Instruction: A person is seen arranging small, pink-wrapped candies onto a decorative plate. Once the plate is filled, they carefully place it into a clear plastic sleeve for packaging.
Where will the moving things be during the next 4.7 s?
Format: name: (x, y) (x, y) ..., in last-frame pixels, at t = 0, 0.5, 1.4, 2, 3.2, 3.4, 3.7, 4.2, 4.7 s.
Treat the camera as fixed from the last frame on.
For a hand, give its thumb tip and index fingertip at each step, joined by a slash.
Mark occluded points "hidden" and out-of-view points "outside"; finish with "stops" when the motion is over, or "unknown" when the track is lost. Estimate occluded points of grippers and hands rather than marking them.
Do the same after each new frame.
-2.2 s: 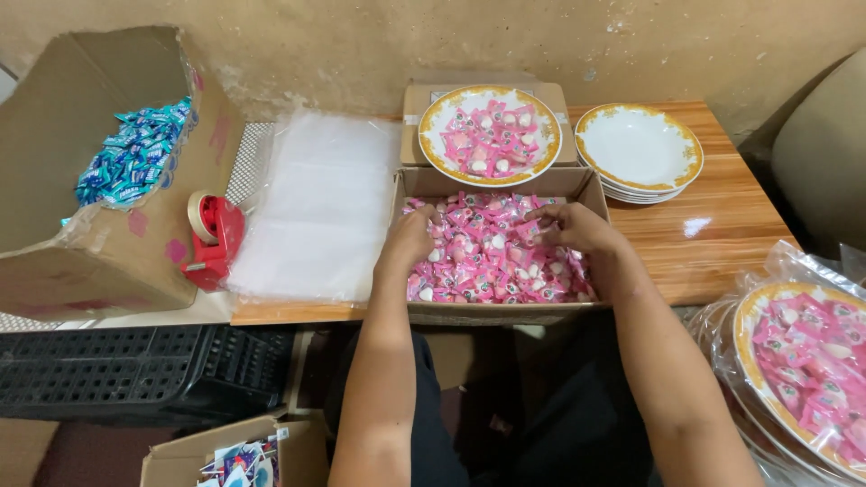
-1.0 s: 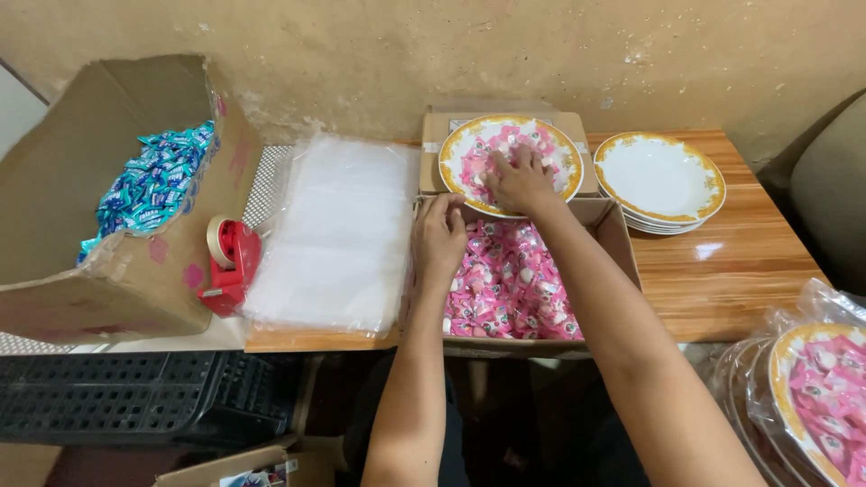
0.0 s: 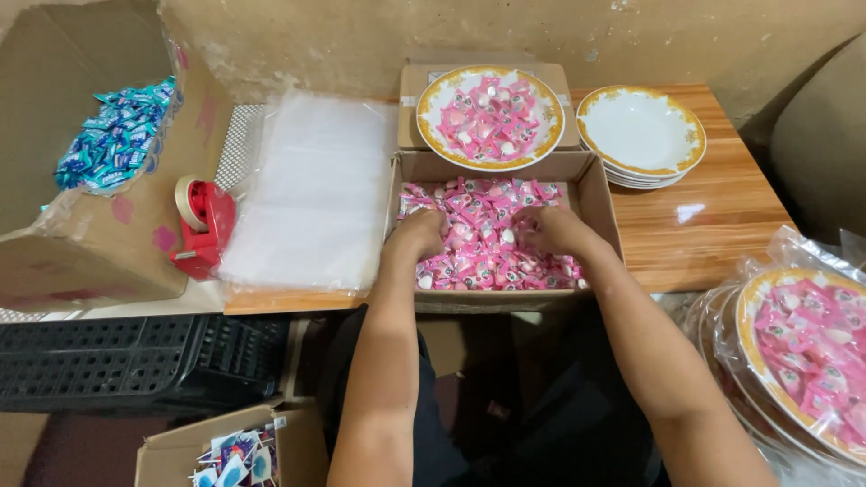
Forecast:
left hand: (437, 255)/(444, 243) (430, 231)/(436, 220) (459, 234)/(453, 213) (439, 224)/(446, 217) (435, 188)/(442, 176) (439, 208)/(443, 191) (440, 226)/(439, 205) (431, 228)/(448, 216) (444, 164)/(459, 161)
right hand: (524, 239)/(516, 222) (546, 202)/(542, 193) (537, 238)/(532, 225) (531, 217)/(533, 208) (489, 140)/(487, 118) (543, 139)/(534, 140) (533, 210)/(525, 195) (536, 210)/(537, 203) (543, 165)/(534, 160)

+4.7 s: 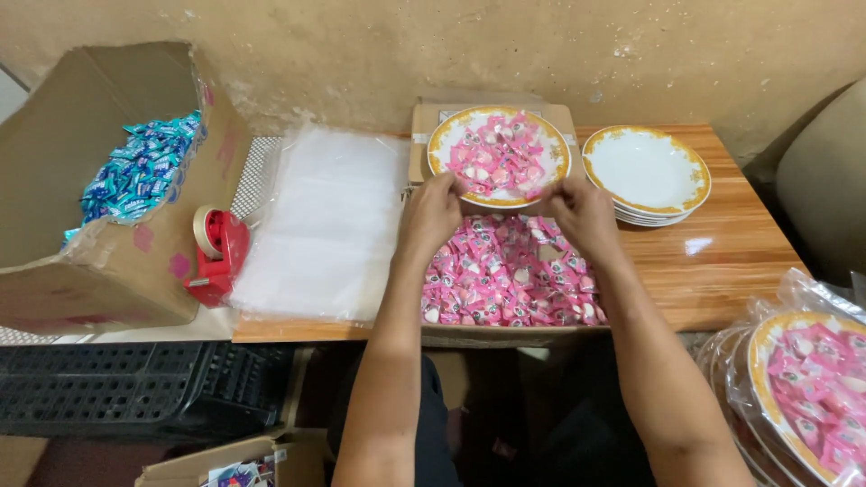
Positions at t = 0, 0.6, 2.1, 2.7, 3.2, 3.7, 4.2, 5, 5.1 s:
left hand: (452, 199)/(467, 196) (444, 269)/(453, 262) (446, 214)/(448, 207) (441, 260)/(446, 249) (448, 268)/(456, 261) (453, 234)/(461, 234) (428, 205)/(434, 203) (456, 252)/(457, 252) (466, 245)/(471, 241)
right hand: (548, 199)/(540, 194) (526, 275)/(515, 264) (459, 165)/(471, 140) (536, 253)/(537, 248) (531, 244)/(531, 235) (530, 222)/(534, 210) (562, 199)/(552, 197) (532, 242)/(527, 234) (530, 228)/(525, 217)

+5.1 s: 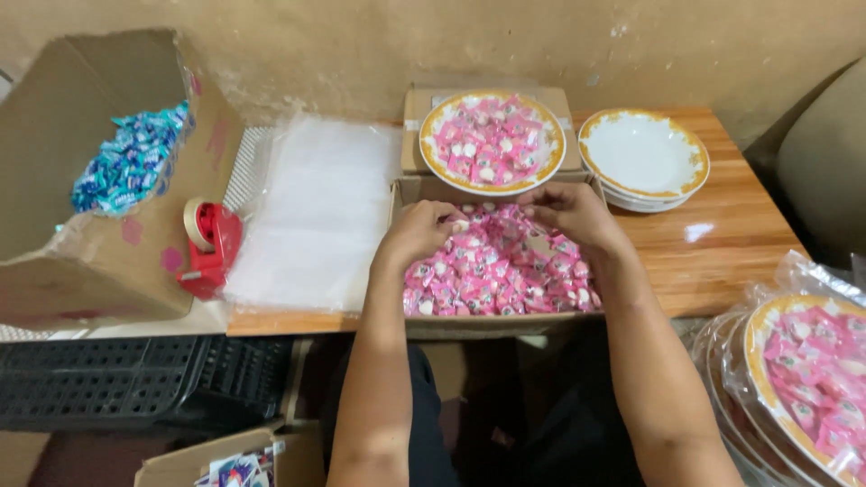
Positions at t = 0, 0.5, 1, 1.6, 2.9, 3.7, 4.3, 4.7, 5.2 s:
left hand: (460, 232)/(466, 227) (443, 191)/(450, 182) (442, 229)/(446, 219) (447, 249)/(454, 237) (438, 233)/(448, 209) (430, 233)/(438, 227) (437, 181)/(459, 163) (432, 238)/(444, 221) (442, 245)/(440, 226)
right hand: (525, 214)/(521, 203) (498, 173)/(492, 164) (536, 167)/(528, 168) (521, 241)/(515, 234) (520, 245)/(518, 227) (520, 246)/(519, 243) (556, 174)/(544, 164) (534, 239)/(525, 216) (533, 234)/(522, 212)

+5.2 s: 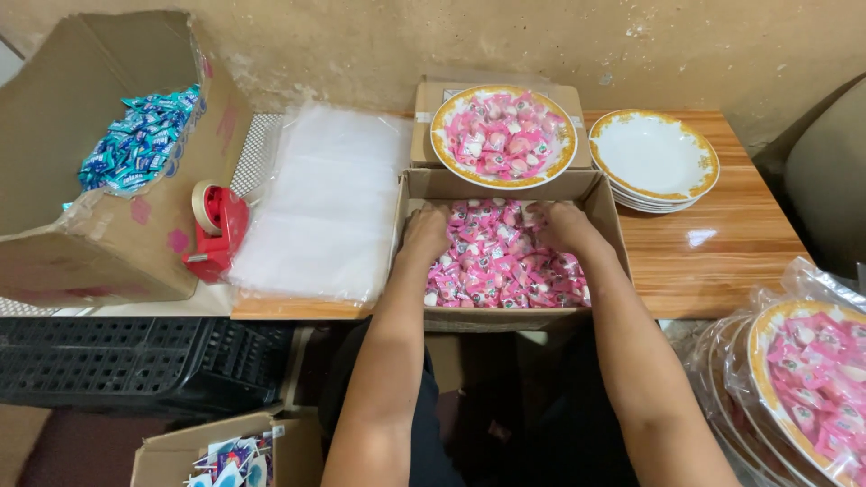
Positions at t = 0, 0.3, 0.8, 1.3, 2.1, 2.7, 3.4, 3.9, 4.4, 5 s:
left hand: (449, 242)/(447, 223) (443, 222)/(448, 222) (448, 178)/(466, 155) (440, 202)/(454, 192) (444, 251)/(446, 241) (454, 270)/(454, 245) (467, 153)/(468, 136) (448, 200)/(451, 190) (446, 247)/(452, 234) (440, 255)/(451, 248)
right hand: (540, 234)/(530, 212) (541, 232)/(538, 223) (521, 167)/(514, 150) (536, 152)/(519, 132) (534, 235)/(532, 226) (540, 229)/(539, 215) (531, 163)/(524, 141) (491, 167)/(484, 145) (547, 225)/(537, 223) (553, 247)/(544, 221)

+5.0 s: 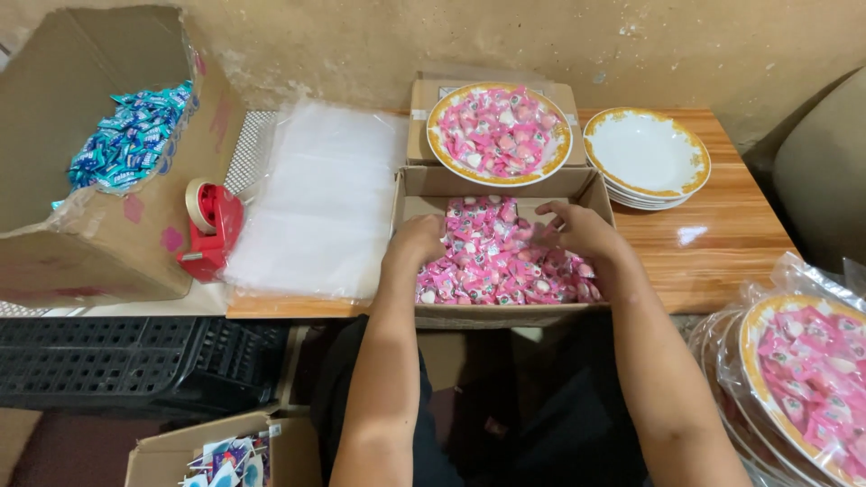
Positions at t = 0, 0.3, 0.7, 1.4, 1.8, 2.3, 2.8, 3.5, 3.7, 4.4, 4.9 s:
left hand: (434, 249)/(445, 243) (463, 199)/(477, 189) (415, 181)/(425, 172) (448, 234)/(457, 237) (463, 185)/(485, 167) (427, 169)/(444, 143) (439, 175)/(452, 155) (436, 141)/(432, 117) (435, 137)/(430, 115) (427, 154)/(408, 137) (425, 149)/(412, 131)
right hand: (546, 241)/(537, 215) (544, 193)/(538, 180) (565, 170)/(554, 170) (536, 235)/(530, 233) (544, 175)/(537, 163) (479, 154)/(495, 135) (454, 143)/(476, 116) (566, 144)/(583, 137) (553, 147)/(564, 133) (541, 161)/(551, 162) (542, 161)/(552, 143)

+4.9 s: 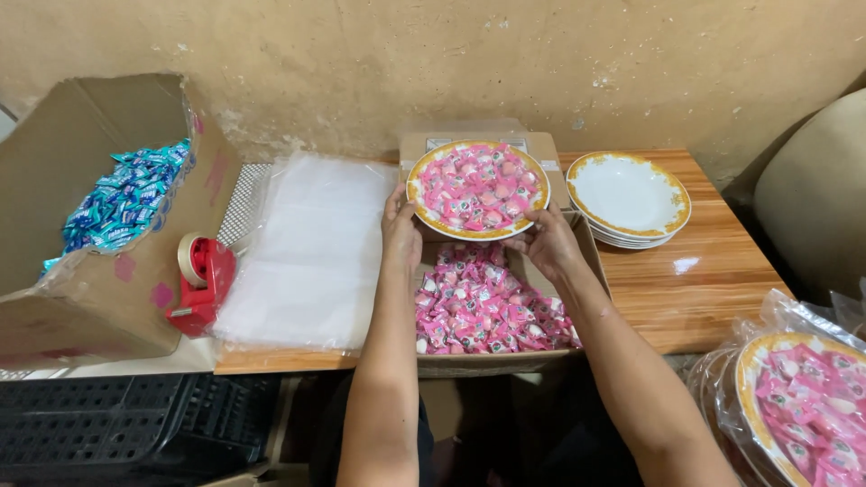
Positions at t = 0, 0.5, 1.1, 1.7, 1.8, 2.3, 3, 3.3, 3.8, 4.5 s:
white plate with gold rim: (478, 189) (484, 176) (472, 179) (476, 174) (479, 173) (482, 169) (482, 171) (493, 160) (494, 167) (484, 169)
clear plastic sleeve: (470, 135) (470, 132) (465, 134) (469, 129) (471, 127) (473, 118) (470, 128) (493, 188) (500, 217) (492, 210)
left hand: (413, 201)/(401, 184) (416, 192)/(408, 182) (391, 183)/(416, 185) (418, 196)/(411, 176) (410, 198)/(394, 172) (407, 195)/(396, 178) (423, 206)/(411, 186) (436, 229)/(436, 211) (442, 291)/(438, 276) (438, 211)/(408, 200)
right hand: (526, 210)/(535, 192) (530, 199)/(543, 177) (522, 206)/(528, 192) (519, 204)/(529, 183) (521, 202)/(532, 182) (522, 200)/(534, 182) (520, 202)/(535, 180) (524, 191)/(555, 171) (522, 188)/(526, 182) (508, 246)/(506, 227)

